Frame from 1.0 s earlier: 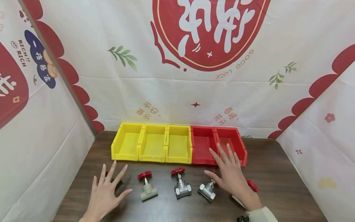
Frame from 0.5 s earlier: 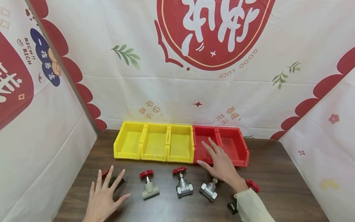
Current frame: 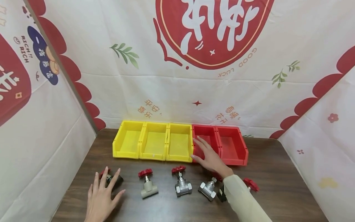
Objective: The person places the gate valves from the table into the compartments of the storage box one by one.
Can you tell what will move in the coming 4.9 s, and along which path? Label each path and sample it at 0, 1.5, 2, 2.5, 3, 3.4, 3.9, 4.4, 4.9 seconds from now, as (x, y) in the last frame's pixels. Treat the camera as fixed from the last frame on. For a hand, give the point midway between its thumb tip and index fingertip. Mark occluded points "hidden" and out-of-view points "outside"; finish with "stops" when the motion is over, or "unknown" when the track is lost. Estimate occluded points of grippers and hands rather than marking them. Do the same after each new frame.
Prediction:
black gate valve with red handle: (113, 181) (112, 181) (114, 181) (114, 179) (115, 179) (115, 179) (114, 179) (115, 179) (118, 175)
right hand: (198, 149) (193, 143) stops

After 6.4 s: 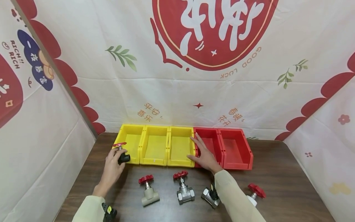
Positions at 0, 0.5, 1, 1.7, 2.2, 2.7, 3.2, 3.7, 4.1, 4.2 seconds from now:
black gate valve with red handle: (123, 155) (124, 152) (126, 150) (129, 148) (131, 147) (132, 147) stops
left hand: (132, 158) (132, 154) (134, 152) (136, 150) (138, 149) (139, 149) (139, 150) stops

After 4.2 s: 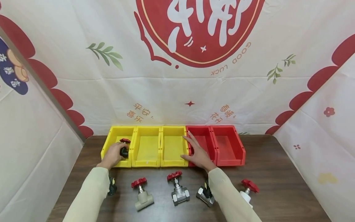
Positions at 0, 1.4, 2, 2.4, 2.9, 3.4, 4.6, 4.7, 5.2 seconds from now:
left hand: (132, 153) (132, 151) (132, 155) (132, 157) (135, 162) (144, 174) (148, 194) (149, 195) (154, 199)

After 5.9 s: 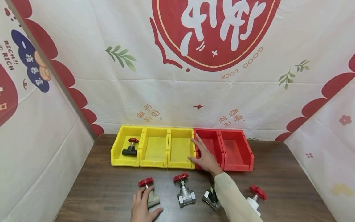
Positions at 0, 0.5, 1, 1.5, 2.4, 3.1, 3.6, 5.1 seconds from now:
beige gate valve with red handle: (151, 196) (151, 196) (150, 196) (150, 195) (151, 180) (153, 167) (154, 160) (159, 147)
left hand: (164, 198) (163, 196) (163, 197) (163, 197) (163, 183) (165, 169) (165, 163) (168, 150)

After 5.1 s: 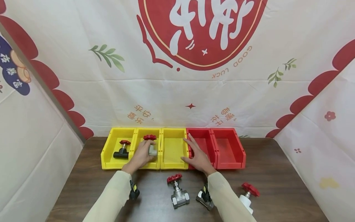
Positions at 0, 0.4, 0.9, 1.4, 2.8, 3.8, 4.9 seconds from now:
left hand: (161, 151) (161, 151) (162, 154) (163, 154) (161, 153) (161, 152) (157, 164)

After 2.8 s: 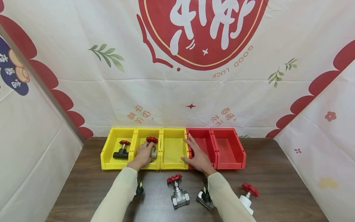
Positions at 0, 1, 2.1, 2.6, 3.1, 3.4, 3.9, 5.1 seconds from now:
left hand: (161, 153) (161, 152) (157, 164) (164, 182) (173, 192) (177, 195) (182, 195) (192, 195)

